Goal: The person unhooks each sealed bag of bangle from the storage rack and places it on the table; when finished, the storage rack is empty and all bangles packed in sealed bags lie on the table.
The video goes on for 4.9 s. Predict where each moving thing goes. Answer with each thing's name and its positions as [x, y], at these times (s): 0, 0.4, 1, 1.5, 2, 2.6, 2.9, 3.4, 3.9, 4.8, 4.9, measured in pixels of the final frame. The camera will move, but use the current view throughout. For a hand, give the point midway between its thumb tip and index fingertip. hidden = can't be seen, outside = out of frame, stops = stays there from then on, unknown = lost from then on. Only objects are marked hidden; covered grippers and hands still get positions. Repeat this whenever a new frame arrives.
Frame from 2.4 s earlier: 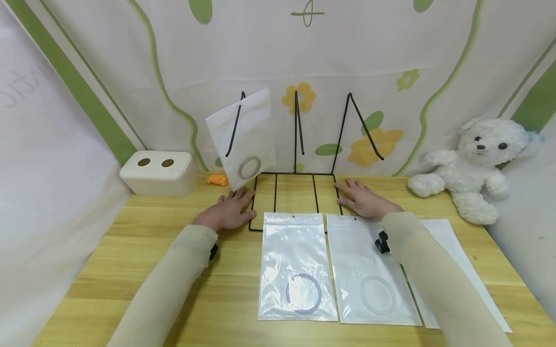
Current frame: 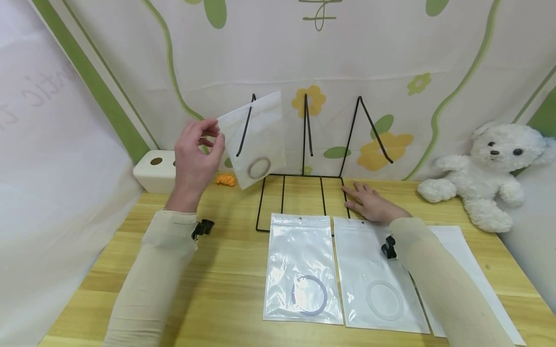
sealed bag with brown bangle: [254, 140] [254, 140] [255, 139] [259, 137] [253, 140] [254, 139] [252, 141] [251, 146] [251, 153] [250, 159] [250, 160]
left hand: [218, 127] [216, 125] [216, 124] [216, 125] [219, 130] [222, 127] [219, 126] [216, 126] [212, 128] [210, 135] [209, 136]

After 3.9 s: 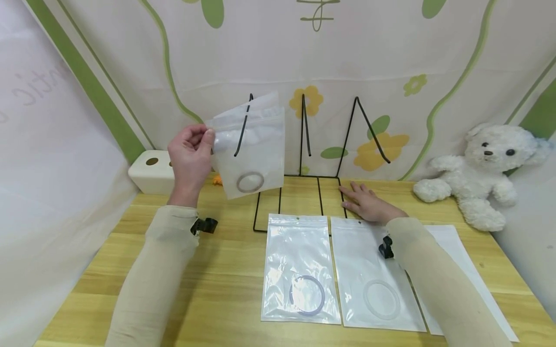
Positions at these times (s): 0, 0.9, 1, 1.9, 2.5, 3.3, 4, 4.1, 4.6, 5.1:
sealed bag with brown bangle: [248, 153] [247, 159] [247, 160] [244, 166] [244, 171] [242, 181] [239, 188] [239, 188] [237, 194] [224, 214]
left hand: [210, 128] [207, 135] [206, 136] [202, 143] [201, 146] [199, 156] [193, 162] [192, 163] [188, 169] [173, 186]

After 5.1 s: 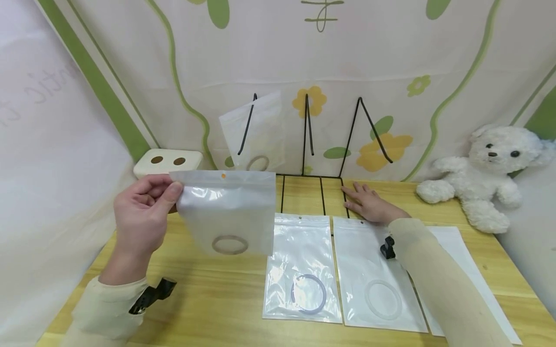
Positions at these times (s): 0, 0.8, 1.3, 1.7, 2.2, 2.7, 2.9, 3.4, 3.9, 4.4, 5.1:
sealed bag with brown bangle: [228, 212] [224, 223] [226, 244] [228, 255] [229, 259] stops
left hand: [178, 184] [189, 185] [202, 204] [207, 215] [209, 219] [211, 219] [211, 219] [210, 216] [206, 171] [211, 137] [221, 122]

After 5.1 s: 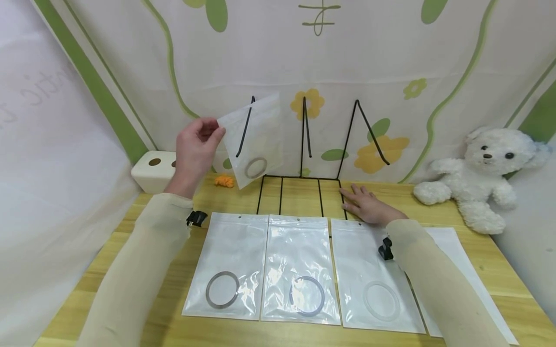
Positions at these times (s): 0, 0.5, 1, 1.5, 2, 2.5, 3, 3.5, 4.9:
sealed bag with mauve bangle: [252, 140] [252, 140] [253, 145] [252, 149] [251, 154] [251, 158] [249, 164] [247, 170] [242, 185]
left hand: [220, 124] [219, 122] [217, 122] [214, 125] [211, 132] [210, 136] [207, 140] [204, 144] [194, 161]

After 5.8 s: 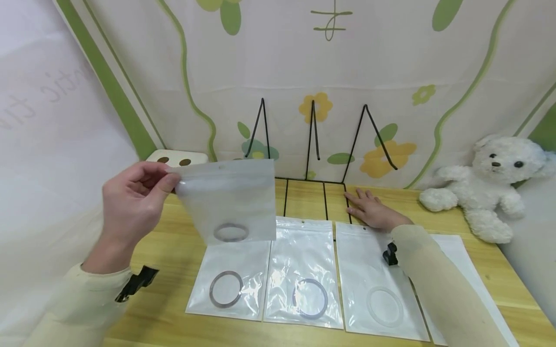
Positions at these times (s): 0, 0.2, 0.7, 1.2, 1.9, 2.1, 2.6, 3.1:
sealed bag with mauve bangle: [229, 200] [211, 210] [163, 232] [155, 229] [162, 245] [165, 249] [168, 253] [170, 255]
left hand: [173, 178] [153, 185] [105, 199] [113, 188] [139, 203] [144, 207] [151, 212] [154, 213]

